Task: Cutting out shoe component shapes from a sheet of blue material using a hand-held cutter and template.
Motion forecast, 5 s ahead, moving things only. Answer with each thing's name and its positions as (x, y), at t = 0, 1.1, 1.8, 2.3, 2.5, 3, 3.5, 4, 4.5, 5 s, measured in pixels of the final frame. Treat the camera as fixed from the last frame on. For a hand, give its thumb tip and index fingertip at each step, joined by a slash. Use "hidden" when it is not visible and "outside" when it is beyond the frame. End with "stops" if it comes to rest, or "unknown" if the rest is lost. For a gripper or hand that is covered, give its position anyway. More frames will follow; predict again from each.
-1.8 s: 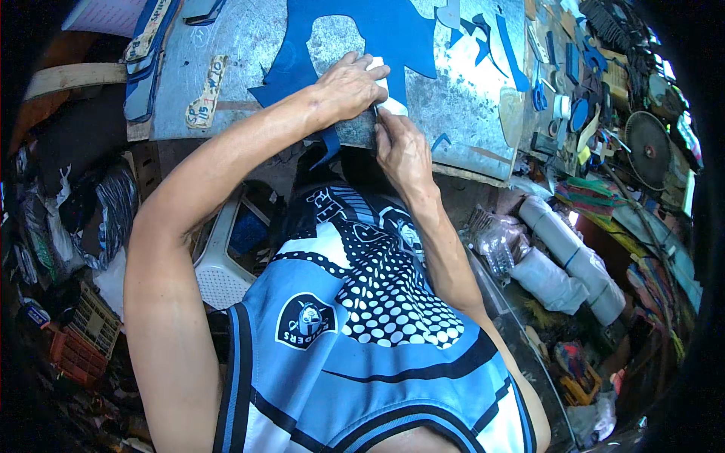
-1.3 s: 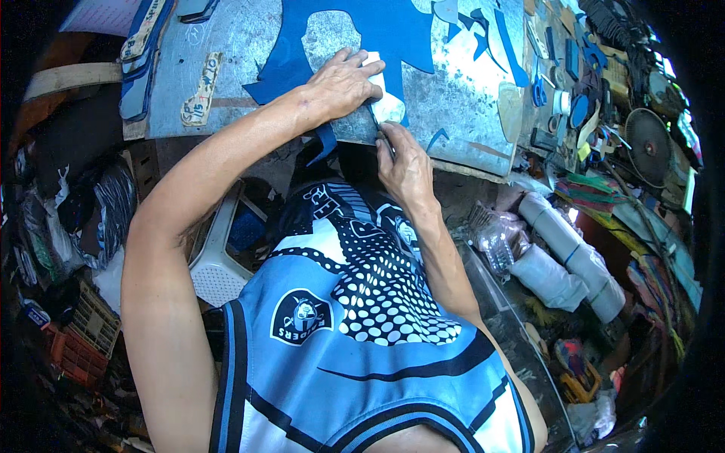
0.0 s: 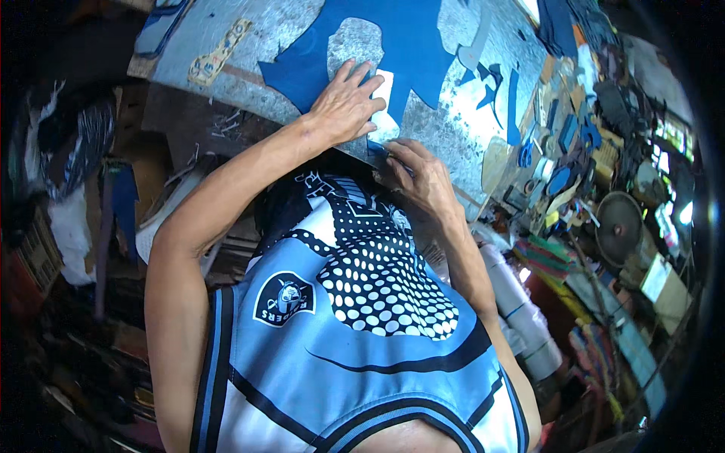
hand-held cutter knife: (383, 151) (383, 144) (393, 137) (396, 135) (396, 134) (396, 135) (400, 119) (403, 112) (412, 77) (391, 76)
left hand: (371, 125)/(377, 107) (362, 122)/(373, 96) (361, 127)/(371, 94) (366, 129)/(370, 97) (367, 130)/(370, 98) (373, 131)/(372, 97) (385, 132)/(376, 100) unknown
right hand: (395, 163)/(391, 146) (391, 153)/(382, 141) (401, 153)/(393, 142) (410, 153)/(400, 142) (414, 150)/(403, 143) (419, 137)/(405, 134) (422, 131)/(405, 129) (419, 120)/(408, 120) (424, 86)/(418, 74) (405, 83)/(397, 71)

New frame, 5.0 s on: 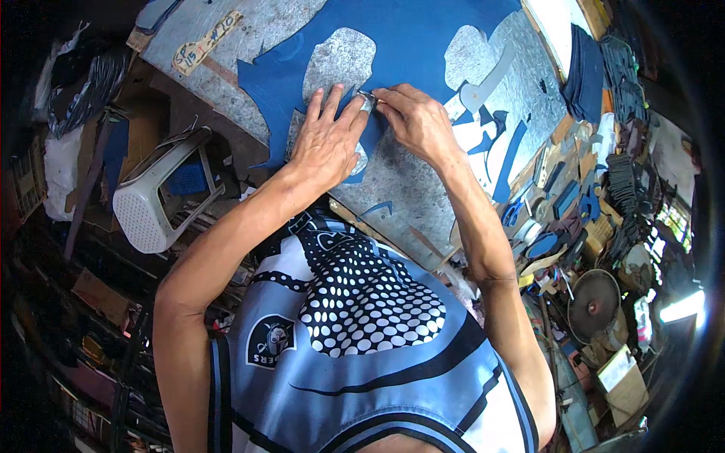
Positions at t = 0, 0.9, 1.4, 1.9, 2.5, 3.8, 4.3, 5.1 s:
hand-held cutter knife: (372, 97) (381, 107) (390, 109) (380, 125) (378, 118) (375, 165) (375, 176) (366, 183)
left hand: (355, 152)/(362, 111) (355, 153)/(363, 113) (355, 153)/(365, 112) (342, 147)/(366, 116) (340, 149)/(367, 119) (356, 152)/(372, 122) (358, 153)/(371, 120) (363, 150)/(371, 118)
right hand: (385, 108)/(380, 93) (396, 118)/(391, 105) (404, 118)/(401, 105) (377, 132)/(388, 118) (379, 125)/(388, 114) (378, 178)/(380, 162) (377, 189)/(380, 173) (365, 189)/(376, 177)

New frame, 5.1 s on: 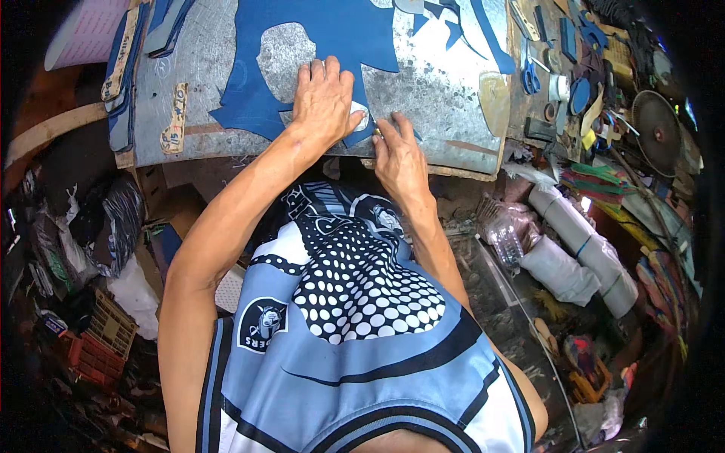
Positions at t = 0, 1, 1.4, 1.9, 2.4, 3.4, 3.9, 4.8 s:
hand-held cutter knife: (377, 133) (380, 128) (391, 124) (515, 121) (519, 39) (395, 76) (393, 69) (272, 103)
large blue material sheet: (323, 20) (323, 20) (323, 20) (323, 20) (323, 20) (323, 20) outside (277, 7)
shiny metal template with flared end: (356, 111) (356, 111) (353, 97) (484, 78) outside outside stops
curved blue cut-out strip: hidden hidden (349, 102) (491, 80) outside outside stops
left hand: (357, 109)/(341, 80) (349, 144)/(337, 104) (346, 144)/(333, 105) (299, 167)/(289, 126) (294, 165)/(279, 128) (256, 173)/(249, 159) (194, 105)/(184, 88) (219, 111)/(211, 89)
right hand: (380, 138)/(382, 122) (370, 127)/(382, 122) (381, 123)/(386, 116) (506, 107)/(512, 100) (512, 21)/(511, 19) (390, 81)/(397, 66) (373, 51)/(382, 43) (278, 111)/(272, 85)

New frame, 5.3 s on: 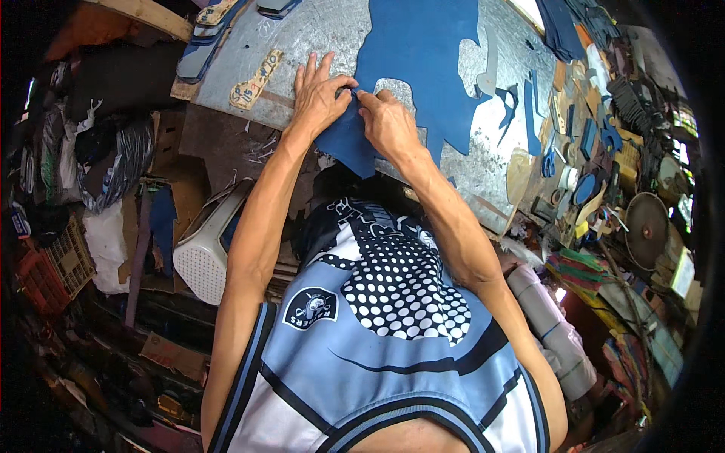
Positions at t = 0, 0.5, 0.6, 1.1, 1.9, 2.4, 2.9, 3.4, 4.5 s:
hand-held cutter knife: (360, 100) (377, 160) (376, 163) (448, 270) (468, 148) (460, 155) (478, 87) (473, 81) (501, 84)
wide blue offcut: hidden (345, 136) (346, 138) (448, 250) hidden hidden hidden hidden hidden
left hand: (348, 93)/(354, 82) (340, 90)/(354, 83) (340, 90)/(355, 83) (353, 94)/(361, 75) (345, 63)/(335, 51) (361, 71)/(353, 51) (443, 183)/(448, 152) (339, 84)/(322, 62) (301, 72)/(295, 76)
right hand: (367, 111)/(362, 98) (374, 166)/(384, 146) (373, 172)/(383, 158) (438, 268)/(447, 264) (461, 148)/(469, 145) (454, 149)/(457, 152) (468, 83)/(477, 72) (457, 80)/(479, 73) (480, 87)/(492, 96)

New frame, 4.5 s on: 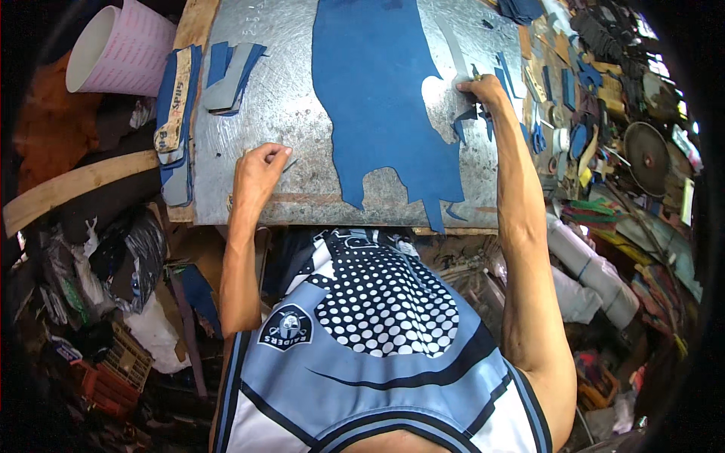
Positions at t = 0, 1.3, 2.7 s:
hand-held cutter knife: (476, 77) (388, 155) (377, 167)
grey template with round end: (458, 63) (350, 128) (346, 128)
left hand: (289, 151)/(282, 152) (344, 132)/(320, 89) (341, 131)/(325, 94)
right hand: (457, 87)/(470, 90) (375, 162)/(371, 148) (376, 172)/(370, 154)

